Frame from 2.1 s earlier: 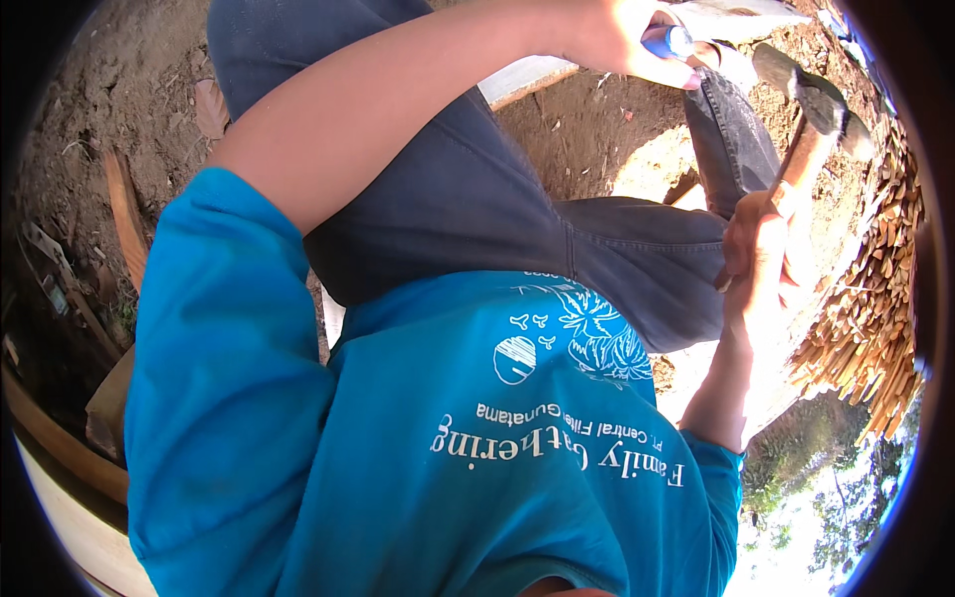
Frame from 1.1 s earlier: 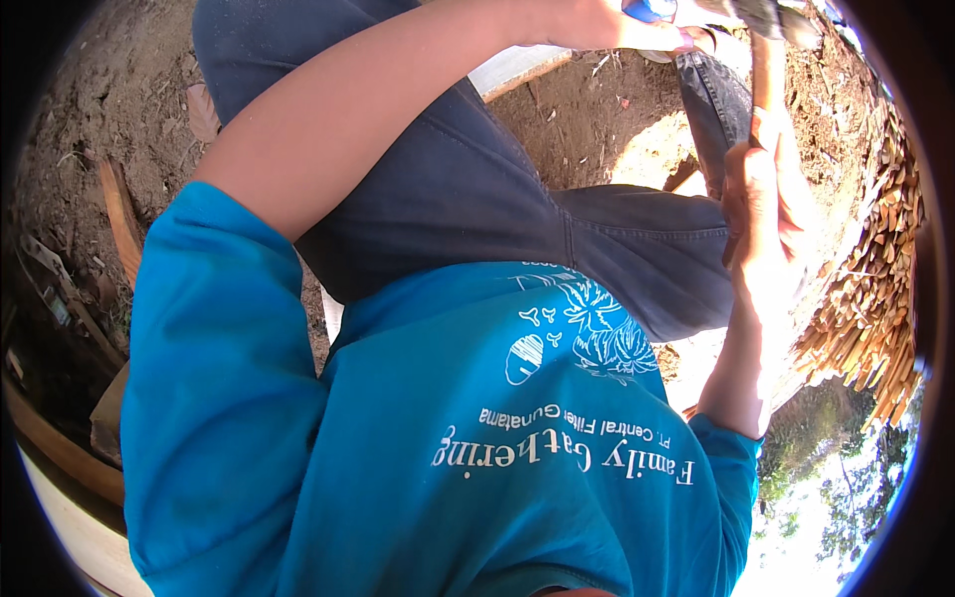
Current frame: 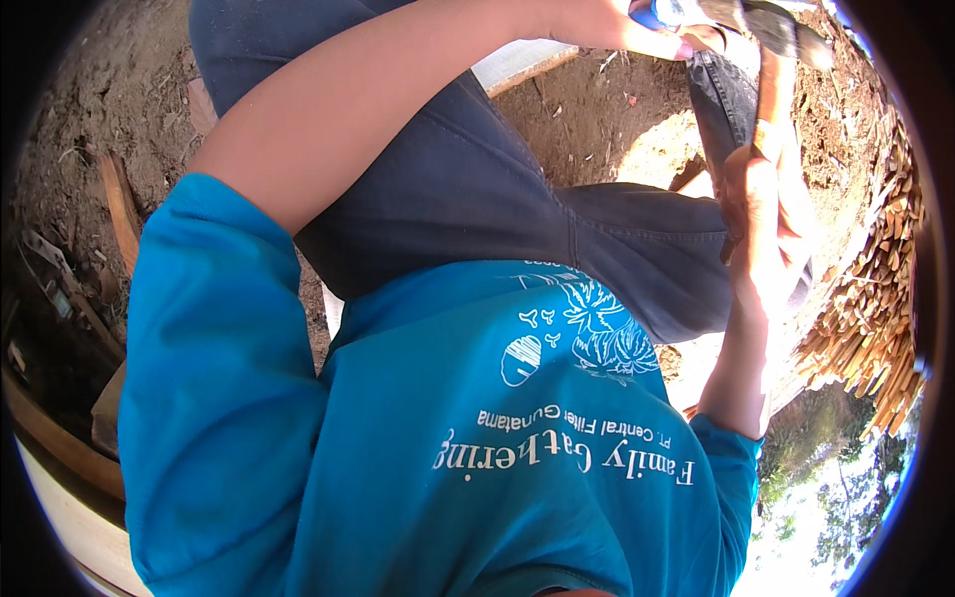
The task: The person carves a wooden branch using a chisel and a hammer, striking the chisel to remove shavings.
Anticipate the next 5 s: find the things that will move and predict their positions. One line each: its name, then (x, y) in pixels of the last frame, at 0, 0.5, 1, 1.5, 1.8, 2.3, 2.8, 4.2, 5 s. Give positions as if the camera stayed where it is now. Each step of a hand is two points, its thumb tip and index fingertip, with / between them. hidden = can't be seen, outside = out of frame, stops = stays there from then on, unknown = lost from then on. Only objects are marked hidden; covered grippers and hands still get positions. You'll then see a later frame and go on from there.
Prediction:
wooden-handled hammer: (774, 93) (728, 72) (780, 98) (762, 107) (802, 110) (782, 62) (682, 63) (735, 91) (719, 93)
blue-handled chisel: (645, 15) (634, 6) (633, 13) outside outside outside (597, 2) (608, 14) (595, 9)
left hand: (675, 50)/(667, 28) (677, 49)/(680, 30) (667, 50)/(664, 32) (673, 2)/outside (662, 1)/outside (665, 13)/(654, 11) (656, 42)/(659, 25) (629, 41)/(621, 27) (618, 36)/(609, 18)
right hand: (765, 160)/(745, 126) (740, 140)/(720, 133) (758, 155)/(739, 128) (746, 164)/(730, 144) (784, 166)/(768, 142) (752, 117)/(741, 77) (713, 129)/(695, 106) (712, 159)/(714, 113) (702, 157)/(702, 111)

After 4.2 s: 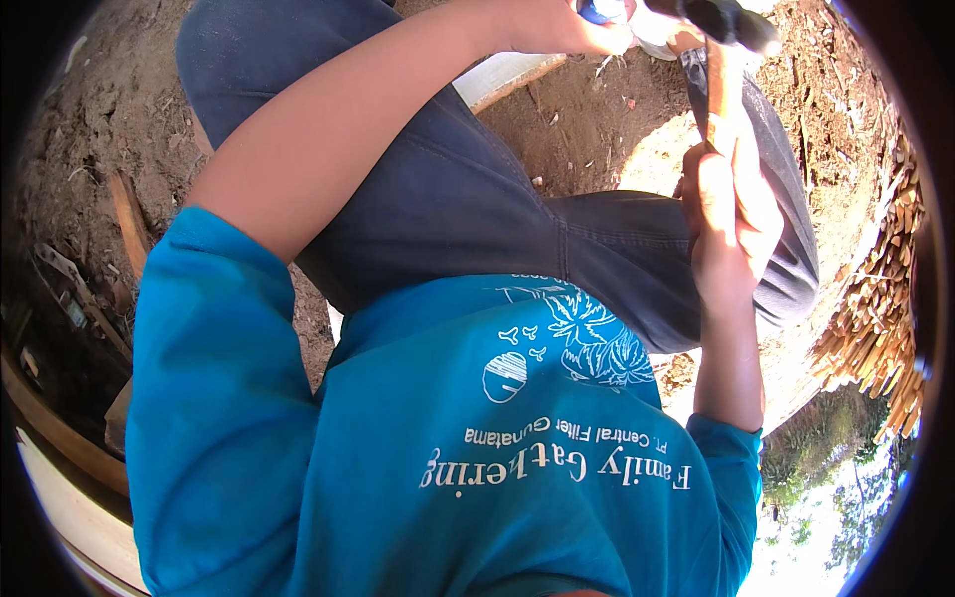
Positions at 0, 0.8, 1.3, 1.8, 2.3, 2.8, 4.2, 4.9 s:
wooden-handled hammer: (724, 82) (706, 85) (711, 83) (789, 64) (782, 61) (779, 59) (755, 58) (769, 46)
blue-handled chisel: (591, 10) (576, 7) outside outside outside outside outside outside
left hand: (615, 38)/(606, 23) (600, 33)/(592, 15) (590, 20)/(578, 6) outside outside outside outside (607, 3)/outside
right hand: (703, 157)/(704, 108) (692, 155)/(691, 106) (692, 143)/(692, 91) (771, 123)/(744, 98) (768, 124)/(745, 86) (774, 120)/(745, 78) (753, 112)/(724, 74) (740, 110)/(741, 39)

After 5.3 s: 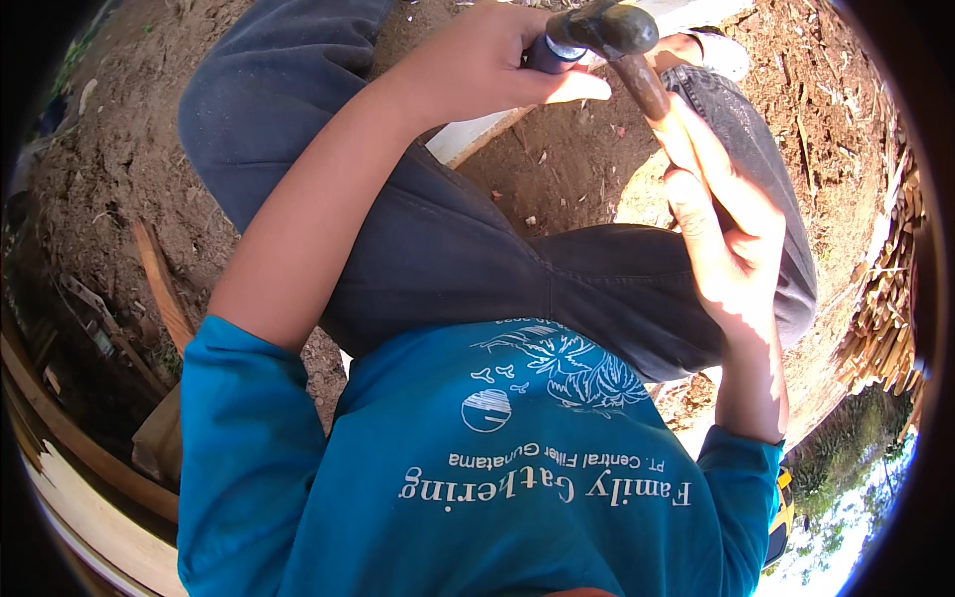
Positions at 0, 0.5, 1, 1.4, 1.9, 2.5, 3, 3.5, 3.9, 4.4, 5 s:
wooden-handled hammer: (651, 96) (698, 117) (713, 145) (762, 194) (734, 214) (745, 160) (769, 107) (754, 79) (747, 89) (733, 89) (732, 91)
blue-handled chisel: (543, 57) (575, 70) (591, 88) (585, 84) (601, 103) (571, 84) (504, 45) (469, 20) (497, 13) (515, 27) (518, 36)
left hand: (558, 77)/(553, 69) (606, 103)/(567, 76) (600, 109)/(574, 83) (598, 122)/(604, 110) (584, 125)/(594, 95) (553, 113)/(567, 77) (499, 33)/(500, 26) (500, 33)/(501, 22) (514, 35)/outside (527, 47)/(545, 12) (525, 54)/(549, 21)
right hand: (702, 184)/(694, 103) (739, 211)/(720, 163) (724, 219)/(713, 179) (733, 233)/(721, 190) (741, 260)/(725, 215) (717, 223)/(702, 235) (758, 182)/(723, 161) (748, 148)/(725, 146) (740, 159)/(721, 130) (725, 159)/(710, 122) (722, 169)/(710, 114)

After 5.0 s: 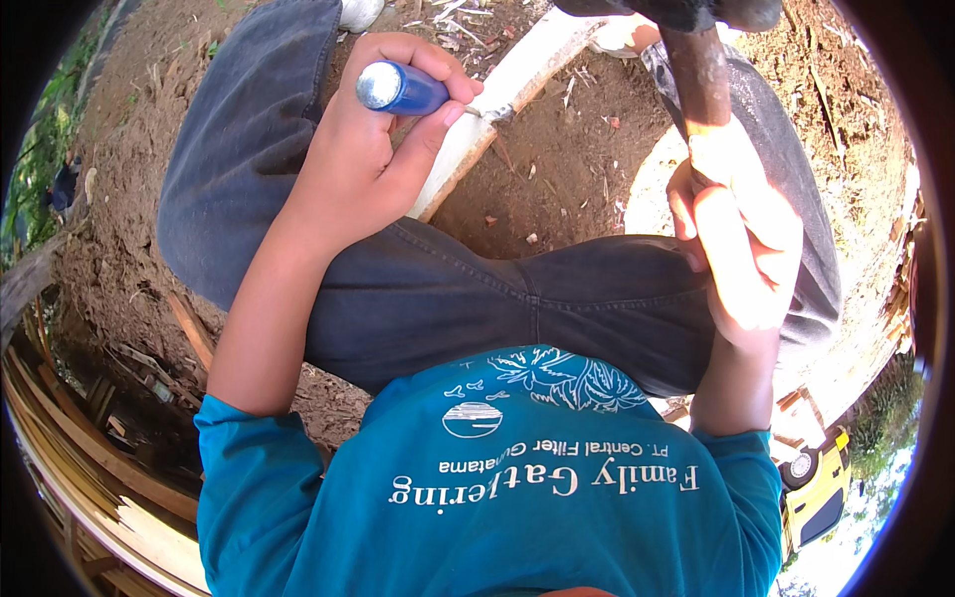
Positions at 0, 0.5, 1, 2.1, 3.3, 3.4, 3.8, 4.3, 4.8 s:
wooden-handled hammer: (704, 96) (587, 131) (709, 188) (710, 263) (739, 269) (745, 269) (814, 318) (747, 242) (793, 312)
blue-handled chisel: (424, 94) (458, 122) (543, 135) (550, 146) (547, 111) (551, 102) (561, 84) (564, 106) (550, 119)
left hand: (443, 107)/(448, 68) (488, 142)/(492, 114) (529, 175)/(515, 128) (533, 184)/(569, 120) (541, 140)/(574, 62) (544, 135)/(572, 56) (545, 113)/(574, 31) (542, 143)/(570, 78) (535, 153)/(562, 78)
right hand: (695, 213)/(676, 137) (647, 235)/(638, 126) (687, 278)/(687, 218) (682, 334)/(668, 327) (696, 333)/(689, 295) (700, 336)/(691, 299) (731, 358)/(715, 312) (684, 311)/(666, 288) (683, 334)/(667, 301)

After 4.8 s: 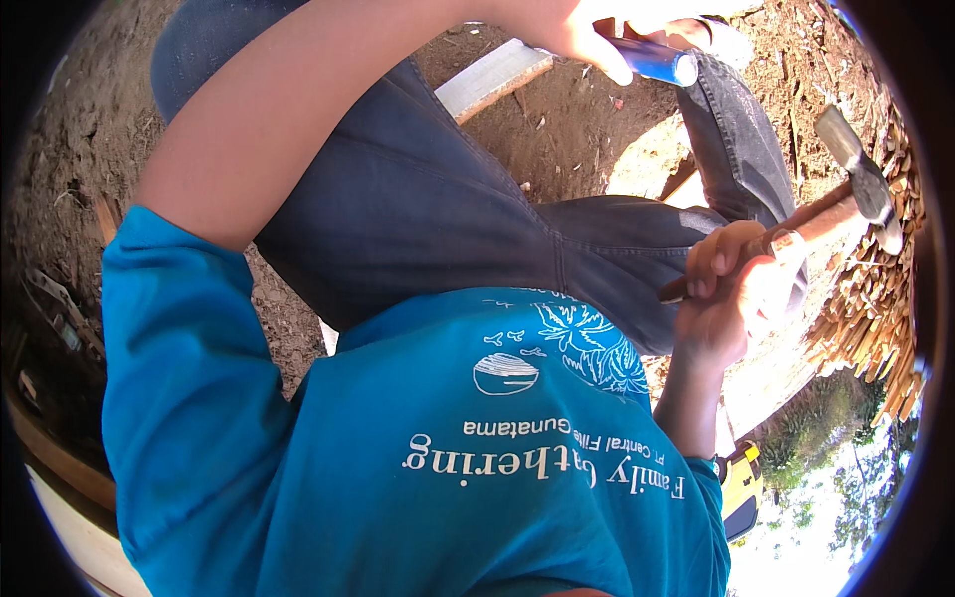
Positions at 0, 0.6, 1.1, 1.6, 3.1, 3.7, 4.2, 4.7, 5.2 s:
wooden-handled hammer: (821, 218) (690, 144) (779, 159) (769, 113) (789, 193) (733, 137) (763, 164) (805, 222) (831, 267)
blue-handled chisel: (636, 55) (594, 60) outside (580, 2) (575, 32) (591, 49) (595, 64) (612, 72) (611, 64)
left hand: (623, 73)/(648, 33) (576, 85)/(612, 59) outside (576, 21)/(606, 7) (568, 53)/(573, 28) (566, 64)/(589, 31) (585, 77)/(624, 41) (588, 89)/(621, 54) (585, 86)/(619, 52)
right hand: (744, 234)/(715, 219) (693, 225)/(675, 199) (749, 222)/(719, 208) (748, 171)/(731, 136) (715, 202)/(700, 145) (696, 197)/(693, 159) (718, 212)/(707, 198) (720, 237)/(700, 226) (730, 236)/(710, 235)

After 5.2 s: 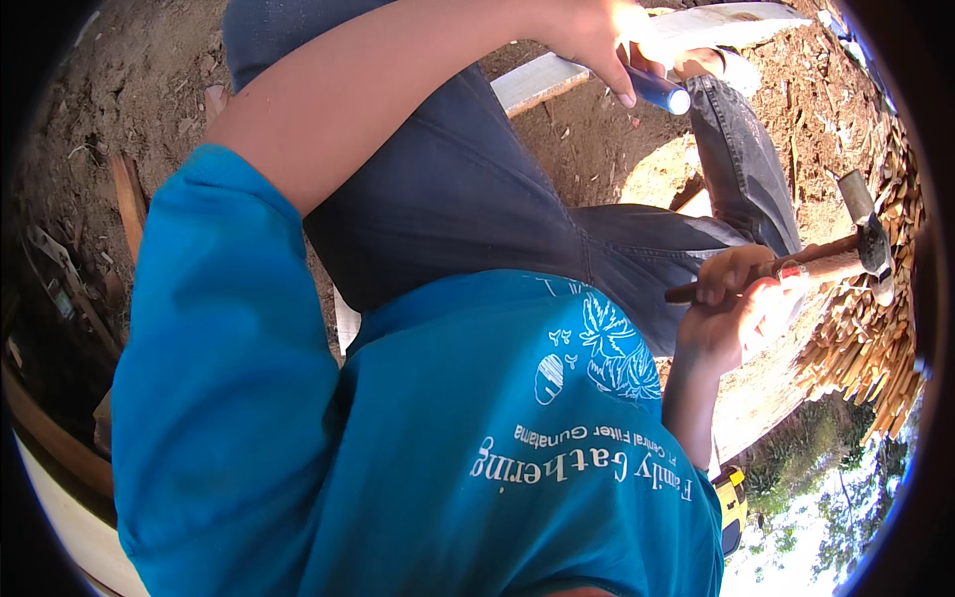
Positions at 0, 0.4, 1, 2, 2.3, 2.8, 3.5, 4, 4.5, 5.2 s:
wooden-handled hammer: (825, 263) (804, 236) (699, 165) (691, 148) (736, 178) (814, 257) (719, 159) (795, 151) (851, 119) (844, 113)
blue-handled chisel: (645, 85) (640, 87) (636, 82) (628, 71) (626, 80) (622, 68) (620, 67) (642, 12) outside outside
left hand: (622, 101)/(651, 76) (622, 101)/(650, 77) (616, 95)/(642, 71) (612, 87)/(640, 62) (611, 95)/(637, 74) (602, 82)/(627, 57) (599, 69)/(620, 50) (626, 25)/(636, 6) outside (655, 15)/outside
right hand: (741, 237)/(723, 236) (720, 235)/(710, 207) (696, 224)/(697, 199) (689, 211)/(688, 185) (698, 234)/(694, 198) (726, 250)/(740, 204) (682, 217)/(695, 170) (767, 199)/(761, 167) (832, 153)/(815, 133) (832, 154)/(808, 158)

